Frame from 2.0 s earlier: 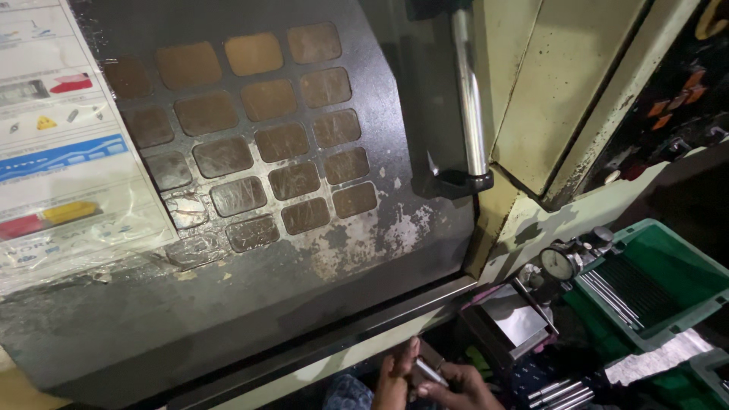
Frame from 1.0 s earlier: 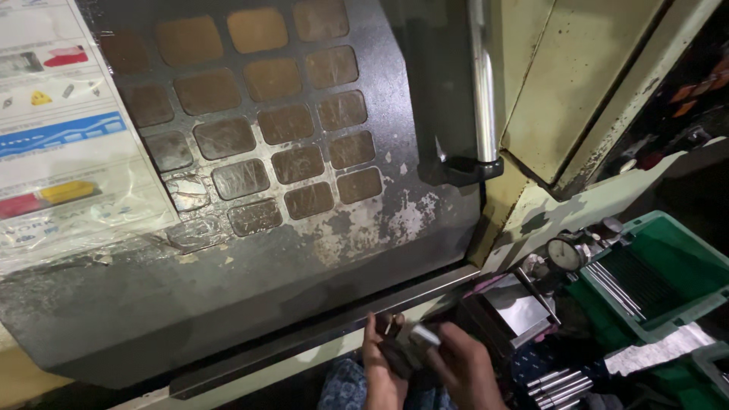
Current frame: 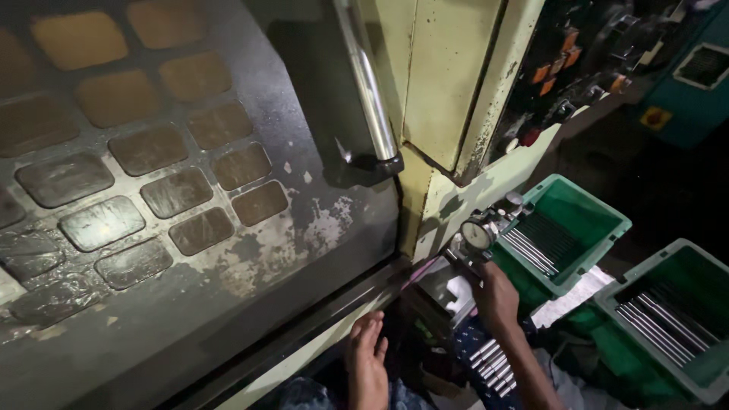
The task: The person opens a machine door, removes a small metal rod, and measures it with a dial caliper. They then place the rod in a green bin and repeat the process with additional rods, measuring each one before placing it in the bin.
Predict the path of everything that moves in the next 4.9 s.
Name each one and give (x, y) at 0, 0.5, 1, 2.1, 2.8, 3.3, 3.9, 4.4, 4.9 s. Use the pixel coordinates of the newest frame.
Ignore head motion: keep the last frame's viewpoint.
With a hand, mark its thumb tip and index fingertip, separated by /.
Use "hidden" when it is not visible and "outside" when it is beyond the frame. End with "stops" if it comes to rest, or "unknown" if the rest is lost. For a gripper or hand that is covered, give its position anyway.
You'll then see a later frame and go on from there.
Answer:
small steel rod: (467, 265) (475, 268) (478, 283) (463, 276) (466, 264) (465, 314) (520, 250) (519, 246) hidden
left hand: (370, 318)/(376, 313) (374, 318)/(379, 314) (391, 323)/(393, 315) (376, 334)/(374, 329) (381, 338)/(379, 332) (389, 331)/(389, 332) (484, 351)/(483, 348) (478, 349)/(477, 334) (493, 347)/(487, 336)
right hand: (471, 277)/(473, 265) (467, 269)/(472, 254) (470, 304)/(475, 292) (456, 298)/(453, 280) (453, 281)/(456, 269) (475, 276)/(476, 270) (507, 243)/(509, 259) (535, 245)/(537, 238) (496, 326)/(478, 343)

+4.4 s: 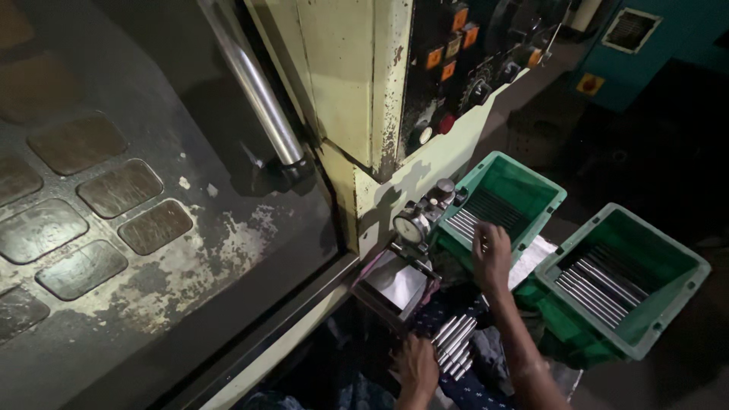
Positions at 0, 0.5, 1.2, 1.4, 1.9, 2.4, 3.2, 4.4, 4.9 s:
small steel rod: hidden (446, 336) (395, 325) (359, 314) (202, 209) (204, 202) stops
left hand: (431, 335)/(430, 321) (443, 333)/(437, 322) (351, 339)/(343, 319) (291, 324)/(275, 299) (117, 220)/(52, 193) (143, 209)/(78, 184) stops
right hand: (474, 226)/(476, 219) (445, 311)/(428, 330) (402, 321)/(381, 329) (351, 303)/(326, 307) (183, 207)/(170, 177) (186, 201)/(172, 169) (194, 197)/(183, 167) (188, 191)/(183, 161) (190, 189)/(185, 162)

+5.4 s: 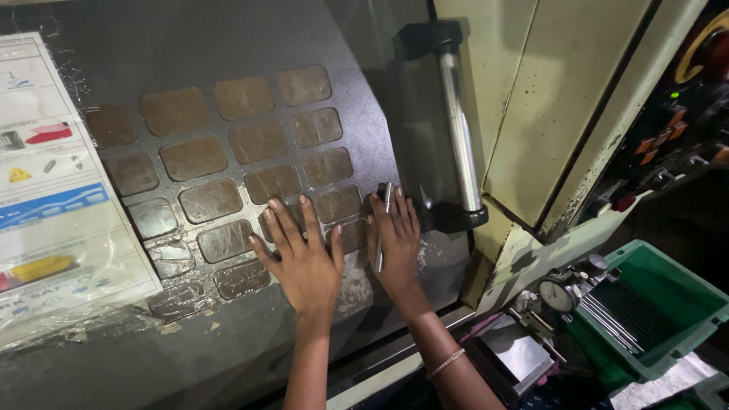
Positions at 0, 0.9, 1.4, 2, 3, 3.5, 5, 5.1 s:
left hand: (336, 228)/(303, 199) (335, 231)/(302, 199) (355, 230)/(302, 198) (347, 230)/(302, 198) (339, 228)/(303, 198) stops

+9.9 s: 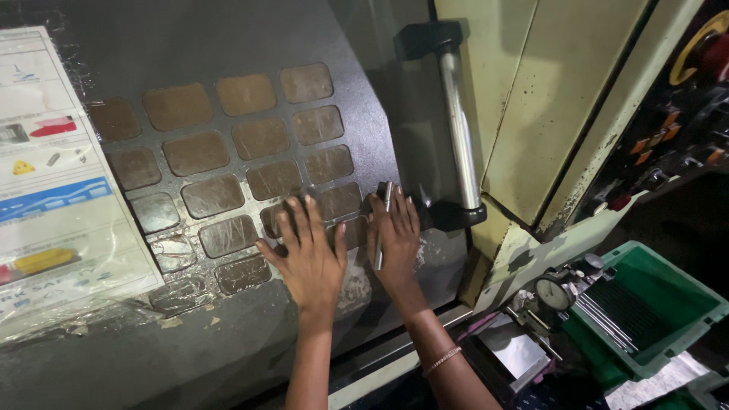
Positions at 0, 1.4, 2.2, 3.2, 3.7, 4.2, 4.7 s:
small steel rod: (384, 225) (384, 226) (384, 226) (385, 230) (487, 330) (507, 350) (510, 358)
left hand: (340, 226)/(306, 198) (342, 225)/(312, 196) (346, 228)/(314, 197) (344, 228)/(311, 198) (359, 235)/(342, 205) (491, 160)/(447, 140) (478, 177)/(459, 163)
right hand: (373, 217)/(375, 194) (374, 218)/(375, 194) (373, 219)/(375, 195) (374, 222)/(379, 200) (490, 314)/(475, 294) (503, 329)/(477, 317) (508, 333)/(489, 333)

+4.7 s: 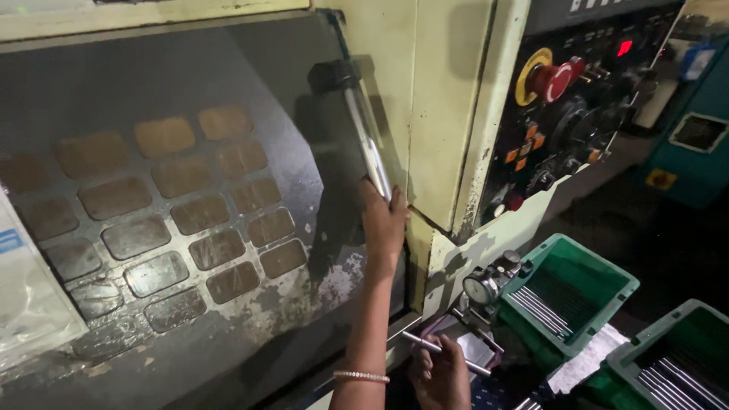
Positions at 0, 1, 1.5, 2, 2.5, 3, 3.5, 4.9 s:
small steel rod: (447, 354) (432, 357) (432, 354) (434, 356) (432, 356) (427, 356) (423, 355) (397, 344)
grey sliding machine door: (199, 213) (199, 213) (198, 215) (199, 214) (198, 214) (199, 215) (200, 213) (61, 263)
left hand: (398, 190)/(381, 180) (398, 191)/(385, 184) (397, 192)/(382, 186) (397, 193)/(381, 182) (397, 197)/(378, 183) (404, 191)/(380, 185) (402, 190)/(384, 184) (303, 227)/(287, 219)
right hand: (444, 331)/(427, 334) (429, 340)/(416, 343) (432, 339)/(418, 333) (433, 343)/(420, 336) (430, 339)/(417, 333) (427, 339)/(414, 333) (425, 339)/(412, 334) (410, 333)/(387, 329)

